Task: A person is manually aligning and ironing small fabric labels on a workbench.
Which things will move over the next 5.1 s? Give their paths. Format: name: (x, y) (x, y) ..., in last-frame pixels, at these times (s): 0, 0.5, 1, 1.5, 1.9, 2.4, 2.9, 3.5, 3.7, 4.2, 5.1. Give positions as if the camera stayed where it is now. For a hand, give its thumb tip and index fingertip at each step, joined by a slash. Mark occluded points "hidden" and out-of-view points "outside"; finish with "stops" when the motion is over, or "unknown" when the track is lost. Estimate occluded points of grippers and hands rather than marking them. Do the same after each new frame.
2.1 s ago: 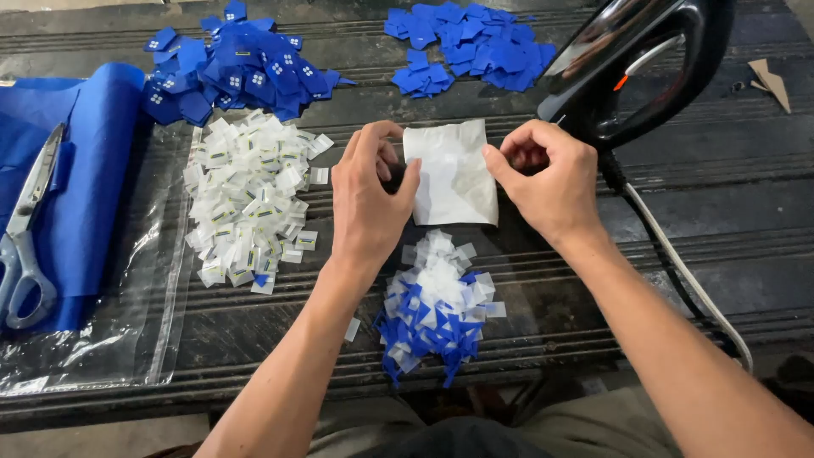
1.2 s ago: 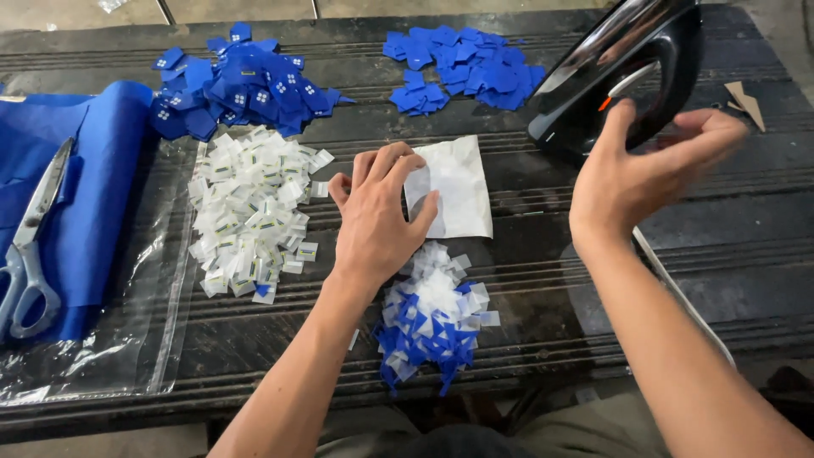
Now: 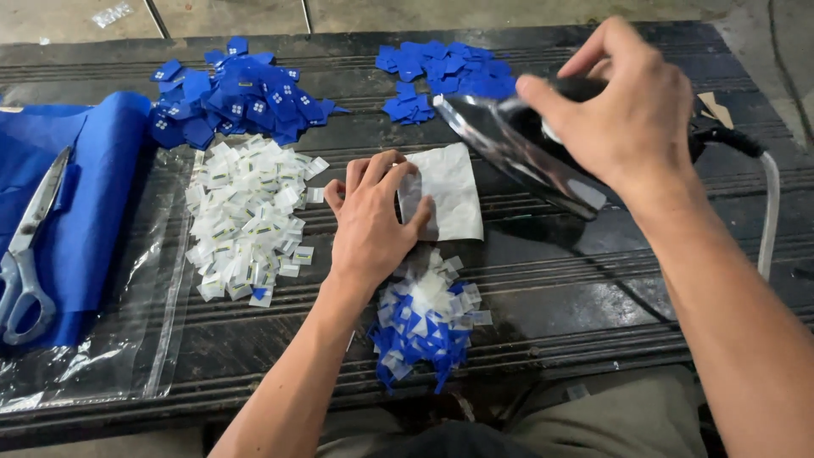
black clothes iron: (566, 142) (553, 180) (553, 180) (554, 173) (557, 171) (547, 171) (584, 92) (601, 80) (605, 74) (614, 64) (614, 64)
left hand: (429, 202)/(414, 177) (429, 200)/(418, 175) (429, 199)/(417, 177) (428, 201)/(418, 177) (428, 201)/(418, 177) (428, 201)/(418, 177) (427, 202)/(414, 176) (427, 200)/(415, 175) (425, 200)/(413, 175) (427, 193)/(416, 145) (449, 239)/(440, 184)
right hand: (523, 83)/(571, 81) (503, 139)/(551, 126) (498, 148)/(543, 132) (501, 145)/(546, 128) (502, 142)/(548, 125) (497, 150)/(539, 131) outside/(653, 47) (686, 56)/(659, 87) (687, 59)/(656, 78) (509, 170)/(522, 171) (489, 182)/(491, 180)

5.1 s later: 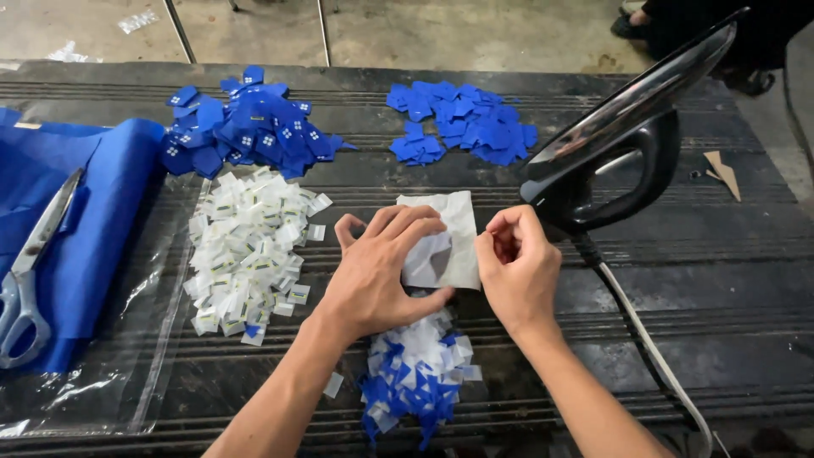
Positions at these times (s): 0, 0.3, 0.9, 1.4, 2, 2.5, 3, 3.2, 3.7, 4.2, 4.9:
white paper pressing sheet: (440, 240) (438, 238) (433, 213) (414, 194) (354, 194) (354, 201) stops
small blue fabric piece: hidden hidden (433, 240) (431, 227) (431, 229) (428, 229) (427, 229) (427, 228) (425, 221) (432, 217) (434, 217)
left hand: (445, 294)/(440, 237) (443, 286)/(438, 239) (410, 225)/(419, 229) (377, 212)/(391, 190) (372, 225)/(375, 220) (428, 230)/(417, 209) (426, 229)/(422, 222) (425, 232)/(421, 224) (427, 228)/(414, 220) (424, 220)/(426, 216) (423, 223)/(427, 214)
right hand: (491, 235)/(492, 235) (493, 235)/(496, 234) (479, 232)/(472, 231) (434, 241)/(435, 235) (434, 243)/(437, 233) (436, 245)/(438, 234) (436, 245)/(437, 231) (438, 235)/(437, 209) (439, 228)/(436, 217) (431, 228)/(434, 213) (432, 225)/(435, 218)

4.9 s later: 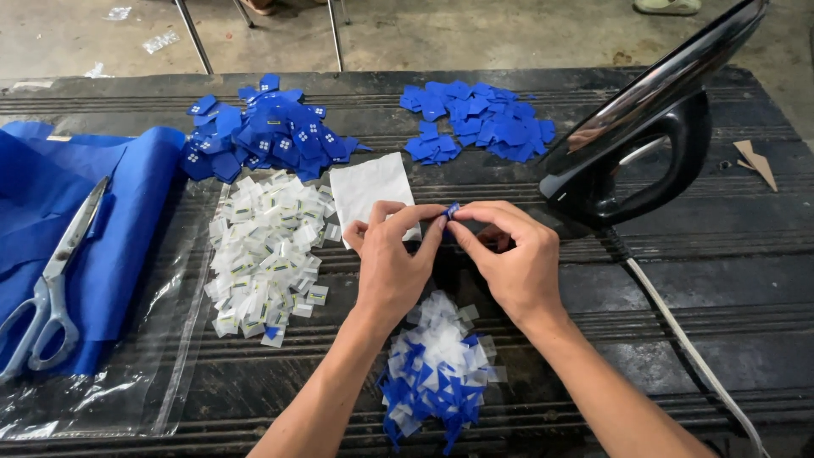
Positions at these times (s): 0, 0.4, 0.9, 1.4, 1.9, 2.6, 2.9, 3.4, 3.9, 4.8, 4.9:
small blue fabric piece: (452, 214) (450, 215) (450, 215) (450, 214) (452, 211) (453, 214) (452, 213) (442, 214) (432, 213) (367, 160) (340, 133)
clear label backing film: (454, 209) (453, 209) (452, 210) (453, 209) (454, 207) (456, 209) (456, 208) (464, 215) (444, 322) hidden hidden
left hand: (440, 221)/(444, 212) (438, 222)/(444, 215) (440, 222)/(445, 216) (439, 222)/(445, 216) (444, 223)/(450, 213) (443, 222)/(446, 213) (442, 219)/(446, 211) (431, 215)/(437, 202) (422, 213)/(425, 197) (362, 158)/(357, 154) (340, 136)/(337, 131)
right hand: (450, 222)/(453, 215) (448, 222)/(454, 216) (452, 220)/(456, 217) (454, 220)/(458, 215) (445, 215)/(453, 211) (457, 212)/(457, 211) (459, 212)/(457, 211) (474, 215)/(468, 215) (460, 321)/(459, 325) (463, 227)/(458, 229) (462, 227)/(457, 230)

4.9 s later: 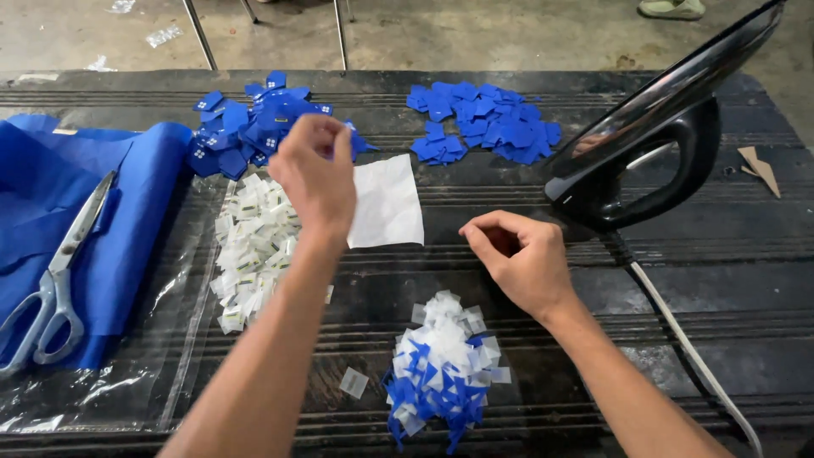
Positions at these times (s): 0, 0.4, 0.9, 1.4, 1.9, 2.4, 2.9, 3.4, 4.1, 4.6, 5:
bunch of plain blue fabric pieces: (439, 149) (439, 149) (439, 149) (439, 149) (431, 148) (427, 146) (430, 145) (429, 148) (447, 156) (452, 166) (451, 153)
left hand: (348, 135)/(346, 131) (325, 132)/(328, 128) (361, 147)/(355, 119) (427, 217)/(422, 213) (426, 216)/(423, 211) (422, 214)/(417, 210) (422, 214)/(419, 207) (422, 214)/(417, 209) (418, 215)/(419, 206) (419, 217)/(425, 201) (436, 211)/(448, 186)
right hand: (469, 228)/(463, 231) (465, 232)/(461, 237) (467, 220)/(461, 221) (436, 180)/(424, 162) (432, 178)/(422, 165) (433, 170)/(412, 166) (433, 177)/(409, 157) (432, 179)/(409, 162) (450, 177)/(427, 152) (469, 201)/(453, 178) (467, 205)/(459, 158)

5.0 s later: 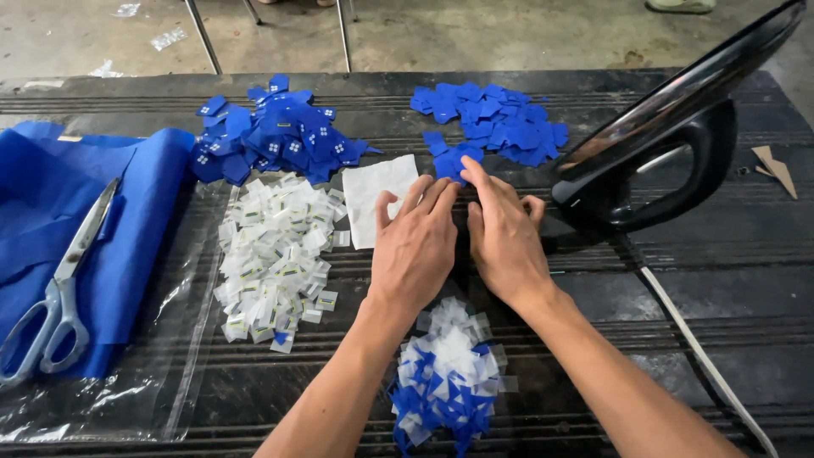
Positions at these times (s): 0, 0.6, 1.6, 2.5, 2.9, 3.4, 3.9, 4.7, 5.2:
small blue fabric piece: (458, 181) (461, 228) stops
left hand: (442, 217)/(455, 191) (446, 246)/(465, 208) (426, 246)/(430, 217) (251, 267)/(220, 254) (242, 281)/(210, 249) (229, 283)/(179, 249) (253, 259)/(209, 231) (239, 248)/(245, 230) (263, 292)/(215, 272)
right hand: (475, 210)/(466, 163) (471, 234)/(465, 216) (476, 228)/(471, 212) (346, 241)/(336, 222) (247, 257)/(228, 248) (234, 254)/(247, 260) (275, 218)/(279, 218) (331, 220)/(331, 217) (266, 249)/(264, 255)

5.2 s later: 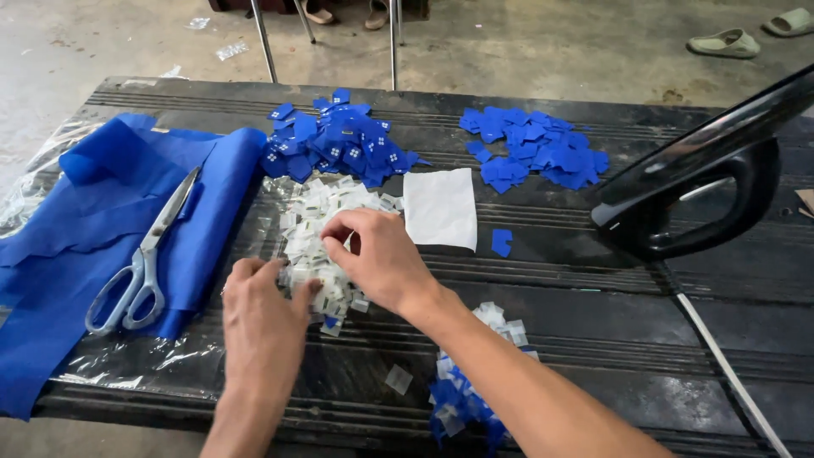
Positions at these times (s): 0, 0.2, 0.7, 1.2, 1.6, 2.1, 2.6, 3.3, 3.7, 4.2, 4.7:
small translucent transfer label: hidden hidden (292, 264) (329, 229) (337, 203) (514, 216) (501, 220) (511, 228) (505, 236) stops
left hand: (317, 281)/(275, 259) (307, 280)/(284, 262) (301, 277)/(292, 263) (326, 241)/(328, 220) (326, 209)/(338, 197) (508, 221)/(512, 208) (493, 224)/(494, 219) (500, 255)/(503, 247) stops
right hand: (326, 241)/(323, 247) (333, 242)/(330, 247) (359, 232)/(357, 237) (381, 223)/(378, 227) (451, 221)/(447, 219) (512, 227)/(511, 211) (502, 231)/(504, 216) (516, 239)/(512, 228) (509, 241)/(505, 227) (507, 240)/(510, 213) (507, 238)/(508, 212)

